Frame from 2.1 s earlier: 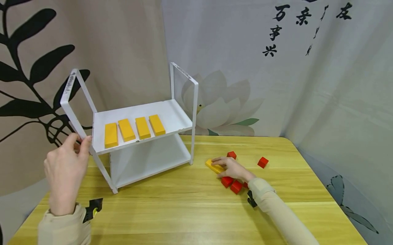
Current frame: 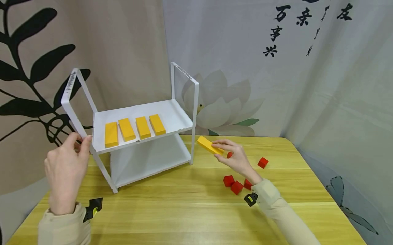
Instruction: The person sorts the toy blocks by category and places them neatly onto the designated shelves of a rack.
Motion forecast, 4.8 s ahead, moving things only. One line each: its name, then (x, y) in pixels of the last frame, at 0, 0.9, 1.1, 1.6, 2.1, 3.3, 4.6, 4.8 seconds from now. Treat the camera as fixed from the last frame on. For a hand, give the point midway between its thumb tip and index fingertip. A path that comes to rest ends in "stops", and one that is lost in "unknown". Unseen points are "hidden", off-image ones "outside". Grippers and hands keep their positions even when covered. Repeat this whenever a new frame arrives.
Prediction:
yellow rectangular block: (210, 146) (183, 128) (180, 126) (175, 125) (173, 125) (172, 121) stops
right hand: (209, 150) (182, 132) (178, 129) (172, 128) (174, 127) (179, 129) (225, 154) (227, 156)

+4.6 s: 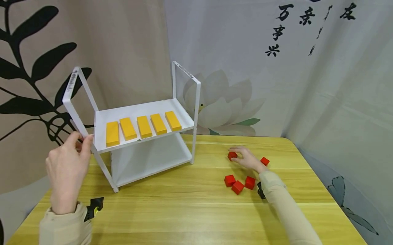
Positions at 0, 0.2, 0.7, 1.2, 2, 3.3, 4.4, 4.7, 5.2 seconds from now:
red cube: (232, 156) (232, 156) (232, 157) (231, 157) (219, 152) (175, 162) (133, 172) (128, 175) (126, 174)
right hand: (226, 154) (228, 156) (228, 157) (226, 156) (215, 152) (173, 164) (128, 172) (124, 174) (122, 174)

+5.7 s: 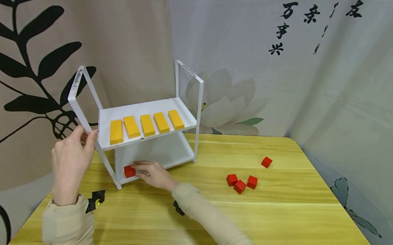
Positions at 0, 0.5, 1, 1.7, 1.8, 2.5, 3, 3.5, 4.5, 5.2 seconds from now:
red cube: (232, 180) (232, 180) (232, 179) (231, 179) (231, 179) (231, 178) (229, 177) (223, 168) (195, 161) (174, 163)
right hand: (131, 170) (158, 166) (199, 168) (228, 178) (228, 178) (225, 178) (224, 176) (219, 168) (191, 162) (171, 163)

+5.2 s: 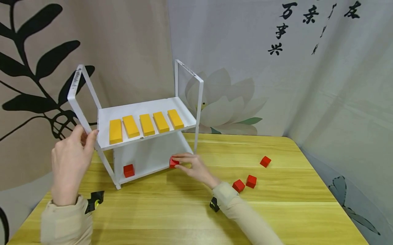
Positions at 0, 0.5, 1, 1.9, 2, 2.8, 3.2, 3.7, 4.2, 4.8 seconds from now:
red cube: (174, 163) (159, 163) (146, 166) (142, 167) stops
right hand: (170, 163) (154, 163) (142, 166) (137, 165) (138, 165) (168, 164) (200, 168) (229, 177) (234, 186) (234, 187)

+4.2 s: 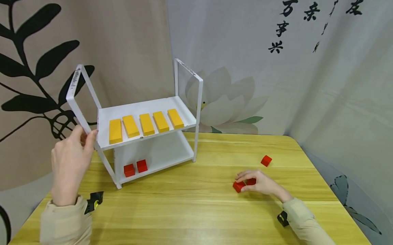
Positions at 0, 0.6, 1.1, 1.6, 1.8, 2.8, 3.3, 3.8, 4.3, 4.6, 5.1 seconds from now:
red cube: (239, 186) (239, 186) (235, 184) (226, 175) (222, 170) (200, 158) (189, 155) (178, 155) (167, 157) (162, 159) (155, 162)
right hand: (235, 186) (234, 186) (230, 184) (222, 176) (219, 172) (196, 159) (185, 156) (174, 156) (163, 157) (157, 159) (150, 161)

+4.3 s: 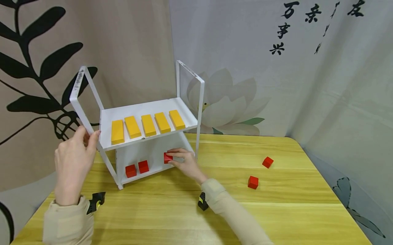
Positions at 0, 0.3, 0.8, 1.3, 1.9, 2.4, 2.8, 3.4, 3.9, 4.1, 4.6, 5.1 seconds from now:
red cube: (168, 158) (163, 159) (156, 162) stops
right hand: (164, 158) (158, 159) (151, 162) (151, 162) (156, 161) (171, 165) (195, 167) (231, 168) (246, 176) (248, 178) stops

